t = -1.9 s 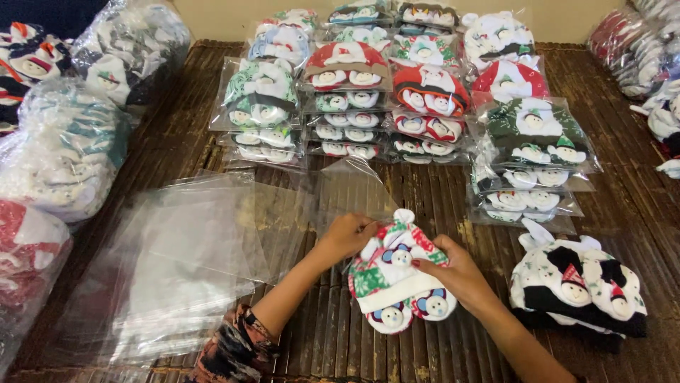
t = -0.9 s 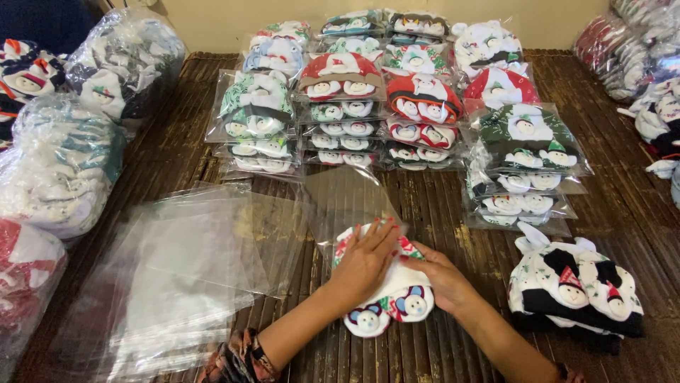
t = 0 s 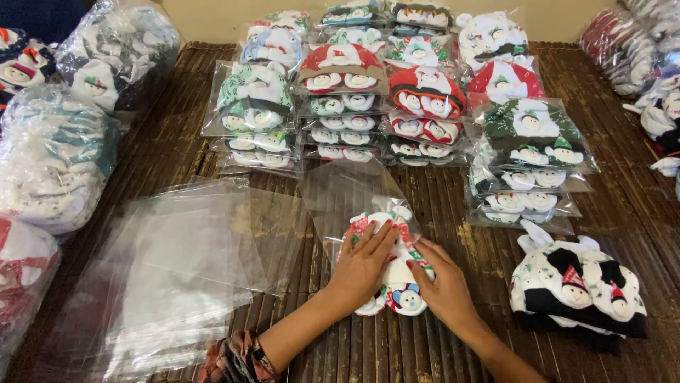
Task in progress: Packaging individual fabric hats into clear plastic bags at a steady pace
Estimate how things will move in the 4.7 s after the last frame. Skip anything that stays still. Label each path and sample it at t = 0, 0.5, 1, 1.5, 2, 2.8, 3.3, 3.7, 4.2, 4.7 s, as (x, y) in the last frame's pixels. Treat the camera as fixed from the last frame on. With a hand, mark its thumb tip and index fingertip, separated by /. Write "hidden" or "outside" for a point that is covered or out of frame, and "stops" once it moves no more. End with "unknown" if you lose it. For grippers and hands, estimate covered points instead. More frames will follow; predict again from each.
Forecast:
red and green patterned hat with booties: (387, 262) (387, 261) (389, 262) (387, 256) (382, 257) (371, 213) (366, 212) (368, 214) (371, 215) (373, 208)
clear plastic bag: (355, 209) (357, 209) (365, 212) (363, 211) (365, 218) (370, 221) (369, 229) (373, 229) (377, 234) (376, 218)
left hand: (390, 262)/(393, 229) (384, 256)/(398, 234) (383, 269)/(389, 242) (379, 265)/(390, 239) (380, 281)/(398, 254) (393, 279)/(404, 262) (375, 293)/(380, 265) (335, 246)/(333, 253) (328, 258)/(326, 258) (335, 247)/(332, 247)
right hand: (411, 269)/(413, 245) (415, 247)/(423, 222) (400, 302)/(403, 282) (431, 311)/(388, 266) (406, 306)/(393, 277) (356, 263)/(357, 229) (430, 323)/(407, 318) (425, 237)/(423, 246) (433, 240)/(433, 245) (440, 217)/(433, 219)

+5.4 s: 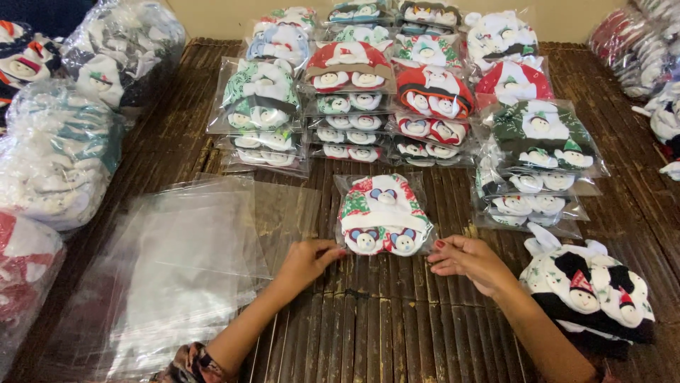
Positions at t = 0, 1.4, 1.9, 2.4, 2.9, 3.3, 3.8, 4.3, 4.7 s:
red and green patterned hat with booties: (384, 215) (402, 204) (461, 18) (423, 64) (410, 55) (422, 57) stops
clear plastic bag: (384, 216) (402, 204) (465, 14) (423, 64) (410, 55) (422, 57) stops
white two-eared hat with black brim: (585, 287) (585, 287) (585, 287) (585, 287) (585, 287) (585, 287) (569, 280) (575, 266) (618, 250)
white snowman bootie: (624, 296) (624, 296) (624, 296) (624, 296) (624, 296) (624, 296) (612, 282) hidden hidden
left hand: (340, 253)/(338, 252) (366, 222)/(357, 207) (377, 234)/(377, 202) (378, 236)/(383, 221) (376, 235)/(381, 220) (330, 247)/(336, 222) (323, 273)/(326, 247) (358, 274)/(364, 253) (354, 253)/(363, 238)
right hand: (439, 244)/(434, 249) (436, 217)/(448, 195) (497, 48)/(516, 20) (461, 82)/(476, 55) (445, 82)/(433, 60) (446, 256)/(434, 246) (557, 322)/(567, 266) (582, 283)/(582, 256) (656, 248)/(657, 238)

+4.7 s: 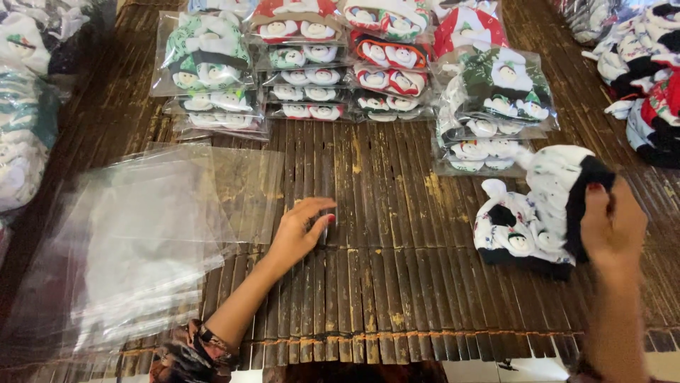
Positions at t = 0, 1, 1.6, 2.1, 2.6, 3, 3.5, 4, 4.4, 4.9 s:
white two-eared hat with black brim: (565, 197) (360, 224) (356, 217) (367, 219) (359, 216) (359, 215) (354, 207) (360, 204) stops
white snowman bootie: hidden (372, 229) (368, 219) (410, 196) (407, 190) stops
white snowman bootie: hidden (343, 232) (344, 225) (347, 225) (350, 217) (391, 201) (385, 215) (360, 239) (352, 239) (351, 241)
left hand: (328, 220)/(336, 205) (333, 224)/(331, 202) (342, 230)/(333, 216) (332, 225)/(330, 207) (328, 232)/(328, 203) (347, 244)/(345, 233) (342, 223)/(344, 217) (356, 223)/(360, 217) (337, 209)/(337, 203) (348, 222)/(348, 209)
right hand: (596, 192)/(597, 183) (383, 225)/(383, 208) (374, 229)/(381, 219) (434, 202)/(426, 195) (353, 248)/(349, 224) (416, 197)/(401, 198) (387, 229)/(393, 210) (361, 253)/(353, 233) (361, 251)/(354, 229) (362, 253)/(359, 236)

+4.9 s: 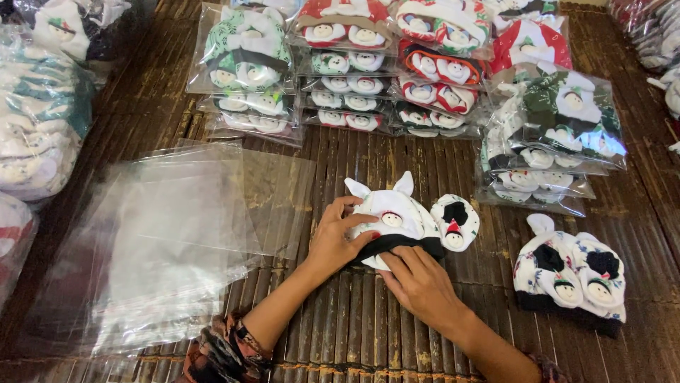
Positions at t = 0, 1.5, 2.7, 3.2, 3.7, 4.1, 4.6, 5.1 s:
white snowman bootie: (455, 222) (455, 222) (451, 215) (433, 246) (423, 250) (423, 261) stops
left hand: (373, 236)/(375, 222) (371, 243)/(376, 242) (401, 259)/(406, 248) (400, 239)/(399, 235) (404, 240)/(409, 235) (401, 251)/(407, 236) (399, 253)/(411, 233) (396, 255)/(403, 247)
right hand: (386, 271)/(384, 253) (380, 271)/(384, 264) (447, 244)/(437, 219) (434, 262)/(437, 241) (416, 265)/(404, 247) (438, 273)/(424, 250) (422, 260)/(425, 248) (426, 248)/(424, 242)

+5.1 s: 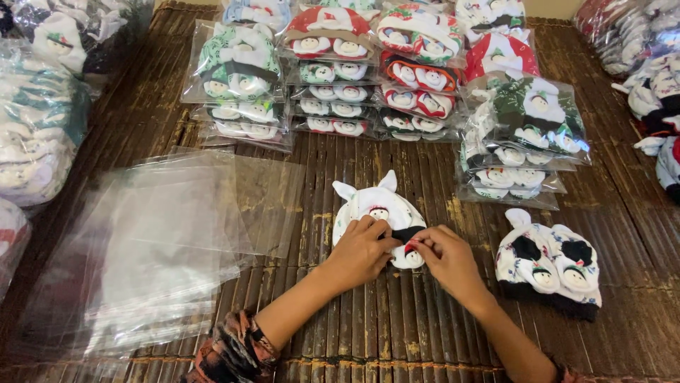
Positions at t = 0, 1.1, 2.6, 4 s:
clear plastic bag: (258, 206) (258, 206) (258, 206) (282, 192)
left hand: (386, 255)/(392, 247) (348, 260)/(355, 245) (369, 252)/(370, 223) (301, 223)/(297, 220)
right hand: (415, 246)/(412, 241) (379, 270)/(378, 257) (414, 240)/(408, 235) (413, 236)/(403, 227)

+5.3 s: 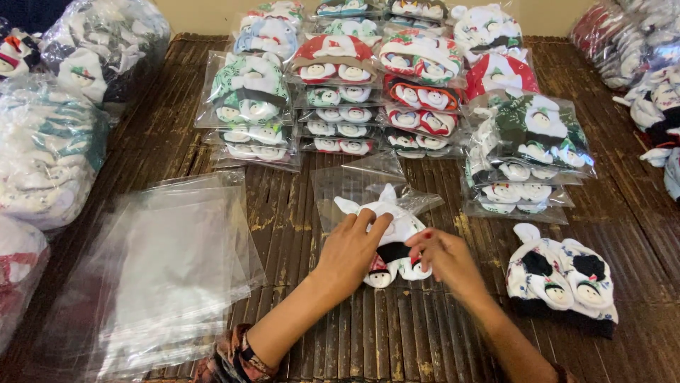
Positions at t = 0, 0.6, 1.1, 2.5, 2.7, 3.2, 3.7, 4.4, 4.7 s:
white two-eared hat with black brim: (389, 232) (388, 234) (402, 271) (426, 323) (436, 321) (406, 284) (415, 286) (419, 282) (424, 280)
white snowman bootie: (415, 266) (417, 266) (449, 286) (475, 357) hidden hidden hidden hidden hidden
white snowman bootie: (378, 272) (379, 272) (413, 313) (446, 379) outside (416, 329) (408, 331) (403, 325) hidden
clear plastic bag: (367, 197) (369, 201) (369, 199) (382, 212) (376, 213) stops
left hand: (366, 237)/(385, 216) (355, 226)/(360, 220) (368, 225)/(373, 212) (397, 250)/(402, 247) (392, 249)/(380, 261) (393, 240)/(382, 256) (397, 241)/(412, 223) (379, 251)/(371, 220) (364, 254)/(372, 247)
right hand: (425, 233)/(412, 244) (402, 248)/(420, 231) (424, 260)/(428, 228) (449, 334)/(432, 315) (458, 352)/(446, 332) (424, 289)/(420, 267) (390, 286)/(393, 249) (393, 290)/(404, 250) (378, 289)/(386, 272)

